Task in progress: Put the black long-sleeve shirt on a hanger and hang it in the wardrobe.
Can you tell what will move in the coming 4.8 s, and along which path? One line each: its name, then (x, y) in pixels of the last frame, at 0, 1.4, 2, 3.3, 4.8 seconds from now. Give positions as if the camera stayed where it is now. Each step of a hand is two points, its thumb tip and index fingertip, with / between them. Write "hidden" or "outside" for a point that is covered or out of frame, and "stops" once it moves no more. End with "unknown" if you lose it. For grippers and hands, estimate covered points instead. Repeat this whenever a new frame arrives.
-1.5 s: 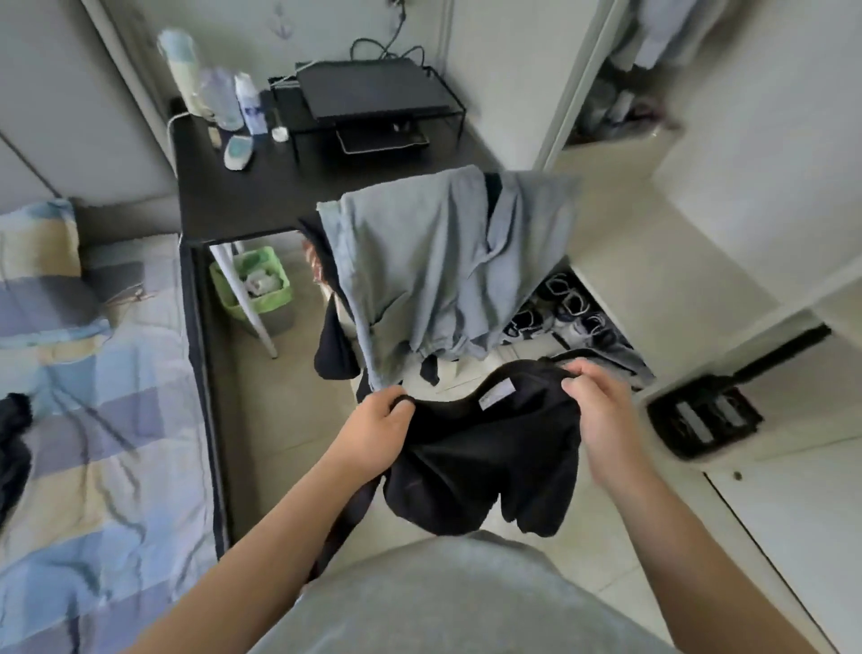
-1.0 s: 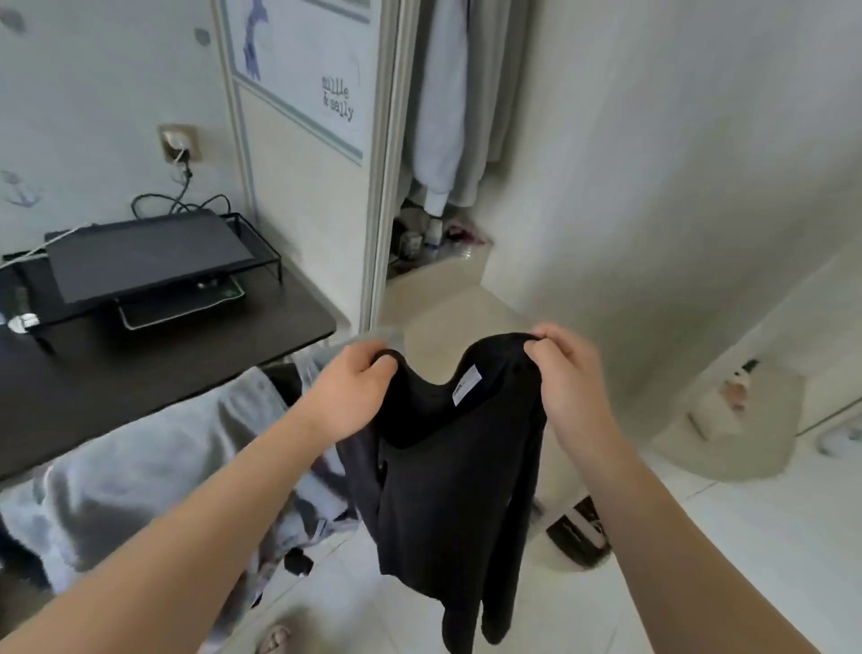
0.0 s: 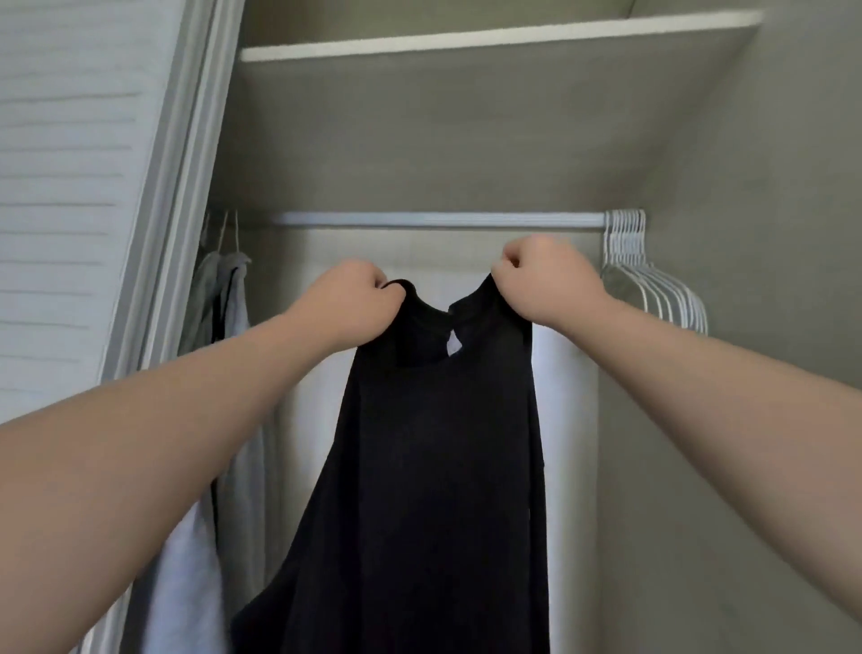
black long-sleeve shirt: (438, 485) (422, 431) (346, 428) hidden hidden
white wire hanger: hidden (596, 277) (521, 235) hidden hidden
left hand: (389, 287)/(370, 303) (436, 281)/(423, 293) (333, 217)/(333, 241) unknown
right hand: (509, 265)/(516, 286) (643, 257)/(636, 248) (552, 239)/(549, 238) unknown

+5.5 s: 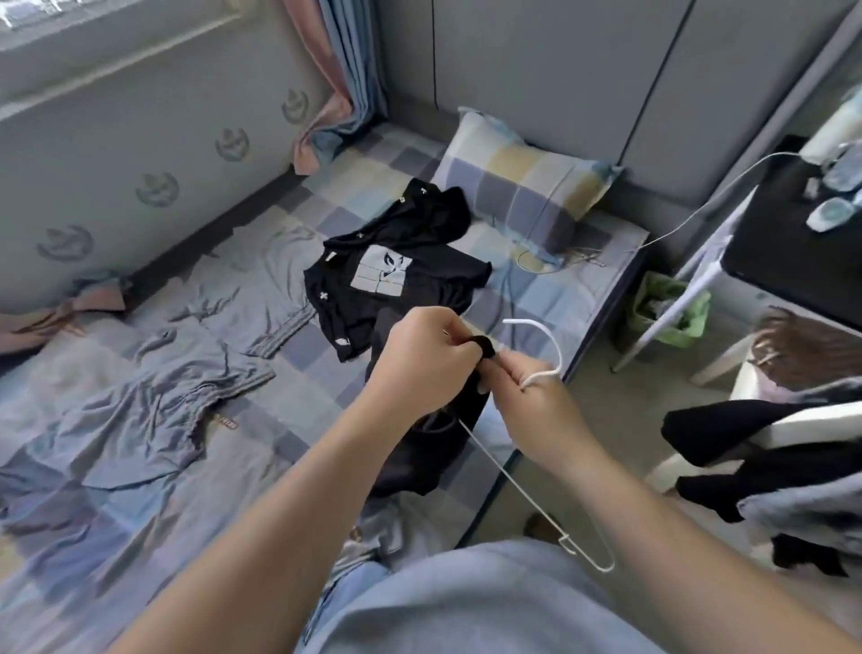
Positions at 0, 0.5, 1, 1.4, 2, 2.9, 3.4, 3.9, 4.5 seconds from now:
black long-sleeve shirt: (424, 438) (430, 432) (407, 440) (417, 418) (419, 421) (401, 450) (447, 461) (455, 448) (452, 448)
white wire hanger: (505, 425) (514, 392) (454, 371) (429, 318) (432, 324) (412, 389) (481, 373) (509, 364) (527, 384)
left hand: (465, 348)/(469, 356) (451, 345)/(456, 344) (437, 346)/(433, 363) (416, 322)/(423, 345) (416, 330)/(409, 359) (389, 394)/(394, 397) (364, 375)/(367, 376) (362, 387)/(370, 377) (312, 356)/(339, 353)
right hand: (485, 363)/(488, 395) (503, 358)/(503, 384) (511, 357)/(514, 384) (494, 374)/(494, 345) (472, 427)/(468, 432) (492, 368)/(482, 377) (481, 368)/(489, 362) (505, 345)/(507, 371) (521, 380)/(510, 396)

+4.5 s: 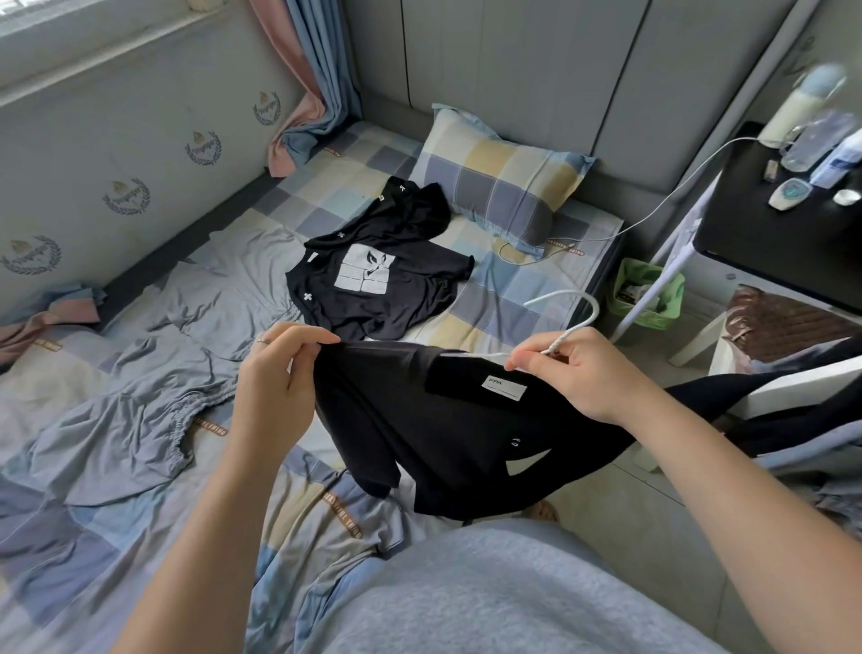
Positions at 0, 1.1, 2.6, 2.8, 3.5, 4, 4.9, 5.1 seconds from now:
black long-sleeve shirt: (451, 425) (425, 421) (566, 422) (682, 479) outside outside outside outside
white wire hanger: (519, 357) (430, 317) (671, 331) (853, 399) outside outside hidden hidden
left hand: (303, 346)/(331, 341) (299, 343)/(322, 331) (507, 308)/(538, 300) (625, 331)/(678, 335) outside outside unknown
right hand: (513, 354)/(503, 369) (584, 382)/(576, 392) (780, 424)/(769, 425) outside outside outside unknown

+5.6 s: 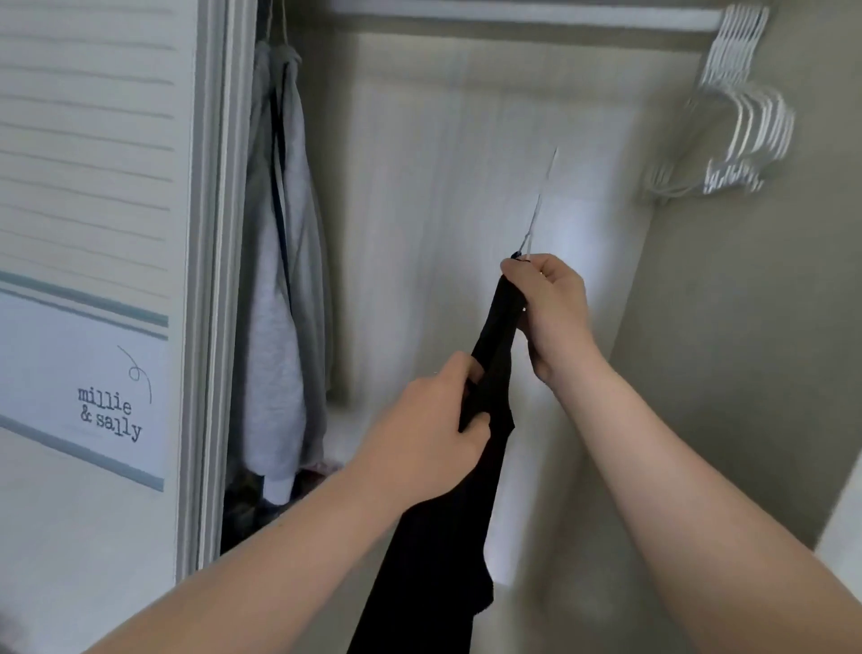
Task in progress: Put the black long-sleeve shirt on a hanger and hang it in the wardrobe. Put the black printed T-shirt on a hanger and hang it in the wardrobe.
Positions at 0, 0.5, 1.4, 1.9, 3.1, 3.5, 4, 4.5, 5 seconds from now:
black long-sleeve shirt: (451, 506) (449, 257) (431, 227) (394, 244) (322, 220) (338, 238) hidden hidden hidden
white wire hanger: (527, 245) (510, 29) (486, 52) (431, 56) (341, 40) (341, 40) hidden hidden hidden
left hand: (487, 413)/(484, 387) (445, 175)/(442, 174) (393, 213)/(399, 201) (351, 207)/(358, 197) (288, 179)/(281, 180) (195, 271)/(139, 224) unknown
right hand: (502, 267)/(512, 277) (496, 51)/(501, 60) (449, 107)/(464, 100) (421, 102)/(422, 110) (308, 112)/(308, 80) (247, 249)/(222, 185) unknown

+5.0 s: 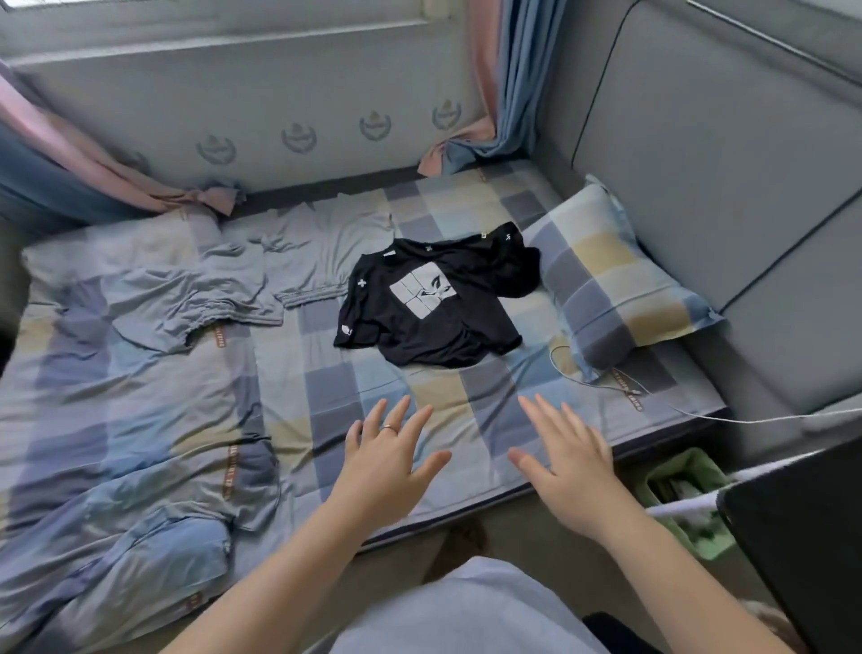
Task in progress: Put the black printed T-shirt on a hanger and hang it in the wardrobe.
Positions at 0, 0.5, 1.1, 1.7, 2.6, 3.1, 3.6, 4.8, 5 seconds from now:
black printed T-shirt: (428, 303) (428, 303) (428, 303) (423, 311) (418, 339) (351, 376) (249, 347) (237, 359) (219, 382)
left hand: (443, 446)/(428, 401) (461, 354)/(449, 340) (444, 378)/(444, 361) (447, 356)/(446, 357) (409, 412)/(413, 419) (285, 368)/(290, 374) (146, 243)/(154, 258) (176, 311)/(182, 321) (156, 283)/(164, 291)
right hand: (512, 442)/(520, 392) (513, 347)/(518, 323) (479, 366)/(483, 347) (486, 358)/(484, 358) (457, 369)/(461, 379) (383, 365)/(367, 365) (272, 257)/(251, 266) (230, 240)/(219, 224) (203, 288)/(208, 267)

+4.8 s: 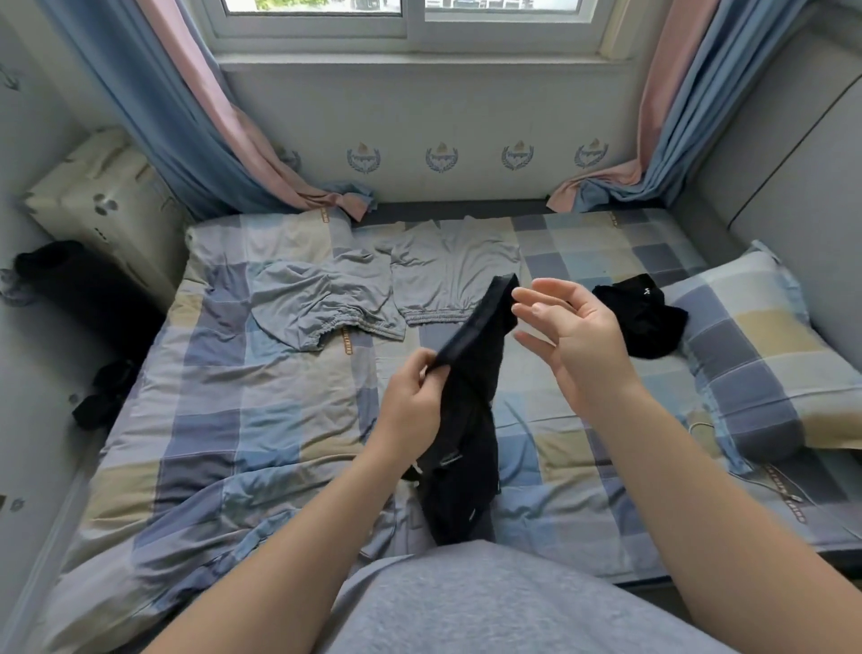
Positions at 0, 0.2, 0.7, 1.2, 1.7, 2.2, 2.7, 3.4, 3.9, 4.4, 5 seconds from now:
black printed T-shirt: (465, 418) (450, 443) (458, 440) (498, 456) (513, 444) (465, 450) (491, 492) (528, 437) (445, 532) (454, 510) (486, 523)
left hand: (442, 366)/(447, 379) (441, 337)/(453, 350) (448, 316)/(466, 310) (487, 419)/(468, 386) (498, 412)/(509, 418) (461, 352)/(472, 366) (463, 416)/(433, 390) (426, 444)/(445, 445) (470, 412)/(471, 427) (393, 438)/(420, 430) (412, 451)/(443, 447)
right hand: (535, 307)/(531, 290) (500, 356)/(502, 332) (498, 425)/(503, 446) (518, 382)/(509, 398) (539, 345)/(520, 342) (471, 482)/(475, 448) (518, 409)/(504, 422) (607, 374)/(582, 372) (477, 460)/(486, 415) (555, 462)/(539, 458) (640, 523)/(614, 519)

